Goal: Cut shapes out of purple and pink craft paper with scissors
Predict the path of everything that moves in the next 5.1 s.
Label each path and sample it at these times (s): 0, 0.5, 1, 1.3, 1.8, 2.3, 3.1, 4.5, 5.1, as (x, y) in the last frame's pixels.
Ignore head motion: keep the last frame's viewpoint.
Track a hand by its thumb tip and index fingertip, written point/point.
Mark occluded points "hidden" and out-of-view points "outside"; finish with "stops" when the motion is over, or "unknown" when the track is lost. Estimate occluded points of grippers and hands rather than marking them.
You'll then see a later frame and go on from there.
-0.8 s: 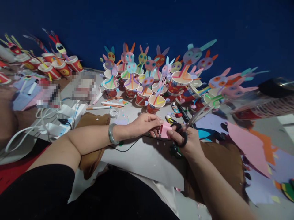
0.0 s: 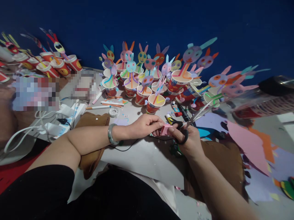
small pink paper piece: (166, 131) (167, 129) (167, 128) (169, 128) (169, 126) (171, 129) (167, 132) (162, 132) (162, 128)
black-handled scissors: (190, 122) (191, 121) (193, 123) (194, 123) (196, 123) (190, 123) (184, 133) (166, 146) (182, 145)
left hand: (166, 125)/(163, 129) (164, 131)/(167, 125) (162, 131)/(167, 119) (162, 131)/(168, 120) (165, 129)/(168, 120) (163, 131)/(165, 128) (164, 131)/(164, 130) (167, 125)/(163, 129) (166, 122)/(162, 124)
right hand: (167, 128)/(171, 131) (167, 127)/(172, 130) (169, 127)/(173, 133) (169, 127)/(174, 134) (176, 123)/(175, 133) (167, 128)/(171, 130) (163, 132)/(167, 130) (170, 134)/(162, 134) (170, 131)/(169, 130)

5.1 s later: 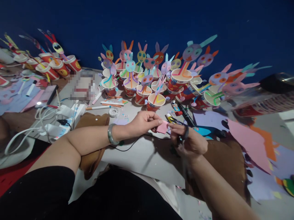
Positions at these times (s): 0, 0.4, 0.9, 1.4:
black-handled scissors: (183, 144) (186, 121) (190, 122) (192, 121)
left hand: (167, 122)/(163, 124) (167, 124)/(165, 125) (169, 128)/(164, 129) (170, 129)/(163, 131)
right hand: (171, 130)/(170, 130) (168, 124)/(168, 125) (169, 124)/(171, 131) (170, 123)/(173, 130)

